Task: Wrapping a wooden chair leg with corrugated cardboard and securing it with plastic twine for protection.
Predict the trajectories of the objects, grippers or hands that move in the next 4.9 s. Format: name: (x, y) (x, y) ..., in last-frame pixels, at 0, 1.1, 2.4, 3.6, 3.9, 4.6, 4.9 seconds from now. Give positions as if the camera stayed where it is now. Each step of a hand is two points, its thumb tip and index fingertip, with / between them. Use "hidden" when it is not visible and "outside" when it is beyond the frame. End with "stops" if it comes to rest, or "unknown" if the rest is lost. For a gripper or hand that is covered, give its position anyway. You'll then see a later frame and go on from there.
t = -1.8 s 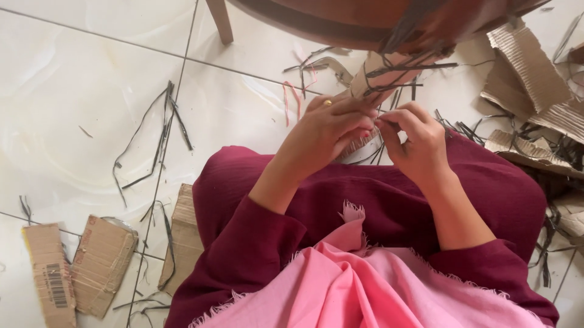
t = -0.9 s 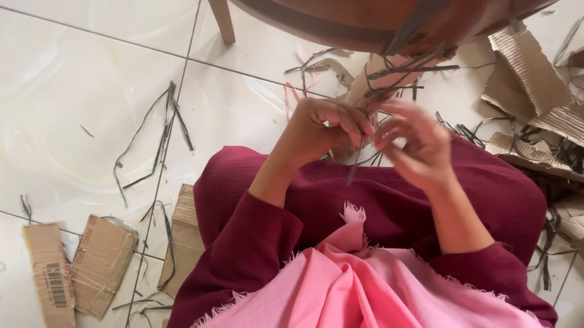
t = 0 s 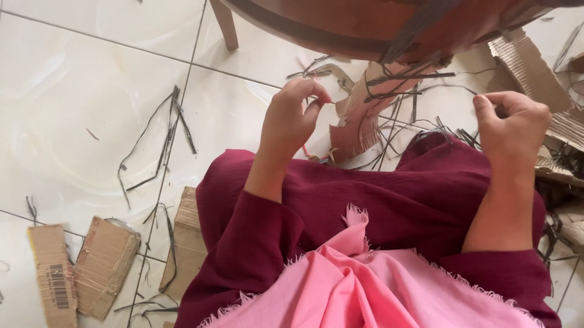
black plastic twine strand: (438, 87) (381, 100) (364, 113) (352, 117) (358, 118) (367, 108) (370, 112)
left hand: (321, 103)/(325, 103) (349, 90)/(353, 89) (364, 126)/(368, 130) (346, 93)/(348, 99) (350, 119)/(353, 129) (335, 89)/(345, 97) (352, 94)/(355, 97)
right hand: (482, 98)/(483, 97) (406, 82)/(399, 94) (372, 122)/(367, 118) (362, 117)/(358, 116) (364, 125)/(362, 128) (399, 108)/(389, 113) (386, 125)/(381, 127)

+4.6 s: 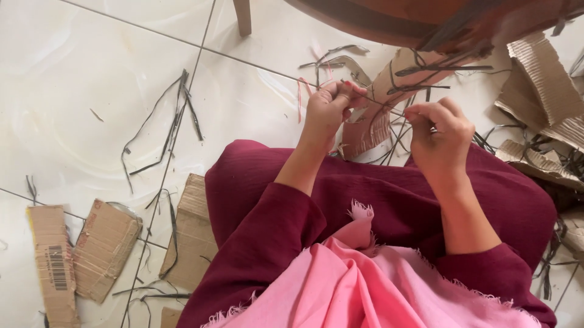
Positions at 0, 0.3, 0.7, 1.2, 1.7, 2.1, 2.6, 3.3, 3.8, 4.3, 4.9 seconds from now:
black plastic twine strand: (381, 105) (384, 110) (382, 111) (381, 109) (387, 112) (384, 115) (377, 107) (370, 107) stops
left hand: (350, 84)/(360, 92) (368, 90)/(369, 93) (364, 113)/(370, 119) (367, 109)/(372, 110) (379, 115)/(385, 112) (376, 116)/(385, 116) (371, 111)/(378, 113) (366, 99)/(373, 93) (365, 95)/(372, 89) (365, 113)/(355, 74) (370, 115)/(352, 92)
right hand: (415, 107)/(405, 111) (400, 124)/(395, 126) (403, 123)/(399, 125) (405, 120)/(401, 122) (392, 127)/(391, 127) (394, 115)/(390, 114) (393, 104)/(382, 113) (371, 117)/(365, 122) (380, 105)/(368, 114) (385, 101)/(370, 105) (377, 105)/(373, 110)

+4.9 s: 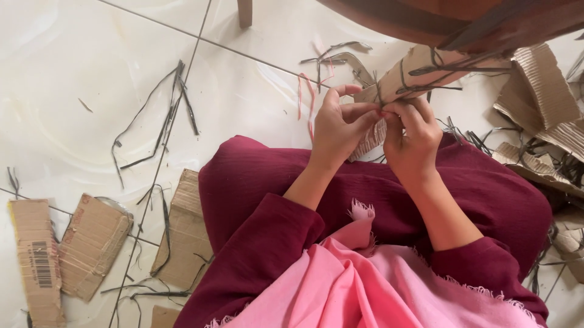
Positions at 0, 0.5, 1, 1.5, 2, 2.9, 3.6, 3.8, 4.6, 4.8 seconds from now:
black plastic twine strand: hidden hidden hidden hidden hidden (383, 129) (378, 136) (379, 138) (419, 111) (420, 108)
corrugated cardboard chair leg wrap: (396, 88) (396, 88) (396, 88) (384, 99) (385, 102) (391, 95) (389, 98) (395, 89) (391, 93) (384, 93)
left hand: (379, 114)/(361, 90) (375, 113)/(349, 92) (373, 99)/(354, 84) (346, 128)/(350, 119) (337, 119)/(343, 113) (359, 111)/(352, 77) (361, 114)/(356, 80) (397, 134)/(380, 75) (384, 126)/(378, 88) (365, 130)/(356, 89)
right hand: (387, 105)/(383, 110) (384, 109)/(383, 109) (403, 103)/(425, 114) (367, 143)/(378, 121) (374, 156)/(373, 143) (369, 150)/(377, 148) (376, 144)/(376, 139) (374, 132)/(372, 125) (428, 96)/(429, 94) (423, 86)/(428, 74)

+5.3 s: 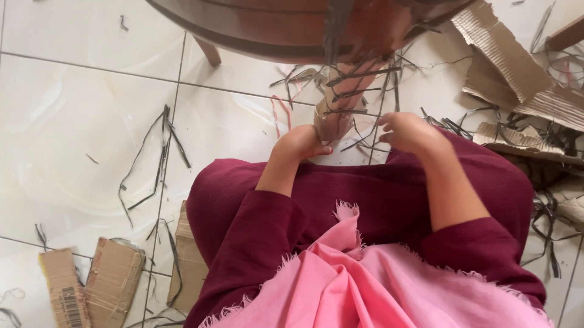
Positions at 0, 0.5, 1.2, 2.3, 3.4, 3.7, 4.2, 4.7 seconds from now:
black plastic twine strand: (367, 120) (407, 116) (388, 127) (431, 89) (358, 109) (339, 115) (327, 113) (338, 131)
corrugated cardboard chair leg wrap: (341, 100) (356, 99) stops
left hand: (335, 151)/(312, 144) (348, 171)/(347, 166) (360, 183)/(362, 172) (360, 172)/(359, 156) (324, 102)/(334, 98) (325, 125)/(331, 117) (330, 108)/(341, 104) (316, 148)/(319, 151)
right hand: (389, 140)/(380, 125) (444, 130)/(441, 120) (433, 99)/(422, 75) (453, 96)/(451, 82) (364, 103)/(368, 99) (368, 104)/(366, 103) (366, 103)/(361, 89) (369, 113)/(363, 116)

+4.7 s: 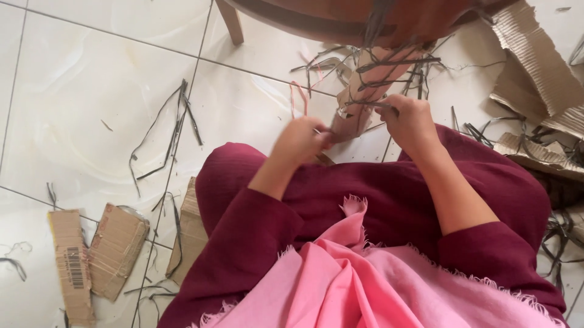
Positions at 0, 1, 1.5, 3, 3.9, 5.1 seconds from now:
black plastic twine strand: (351, 123) (367, 129) (361, 131) (349, 127) (376, 116) (378, 116)
left hand: (328, 137)/(330, 141) (359, 132)/(370, 132) (361, 131)/(368, 132) (346, 127)/(354, 134) (353, 96)/(362, 104) (374, 116)/(372, 117)
right hand: (386, 107)/(380, 110) (365, 137)/(366, 136) (373, 124)/(370, 117) (360, 135)/(351, 126) (392, 116)/(391, 115) (394, 125)/(386, 123)

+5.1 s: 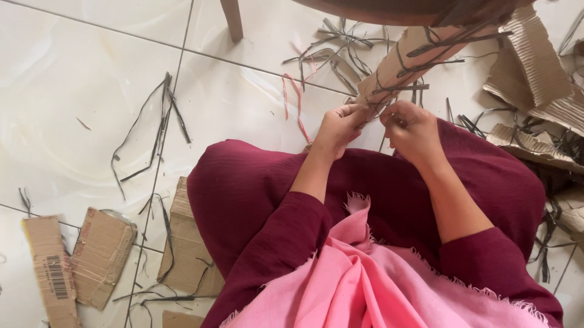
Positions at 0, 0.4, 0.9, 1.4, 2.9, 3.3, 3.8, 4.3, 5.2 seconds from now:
left hand: (370, 112)/(368, 112) (363, 99)/(364, 101) (371, 108)/(364, 101) (371, 112)/(365, 102) (369, 111)/(363, 107) (369, 105)/(365, 100) (354, 100)/(356, 95) (351, 119)/(344, 115) (471, 229)/(482, 226)
right hand: (392, 121)/(383, 120) (403, 117)/(395, 116) (378, 131)/(375, 124) (390, 105)/(395, 95) (370, 115)/(369, 107) (372, 113)/(371, 111) (392, 109)/(392, 111) (396, 146)/(394, 130) (547, 176)/(540, 168)

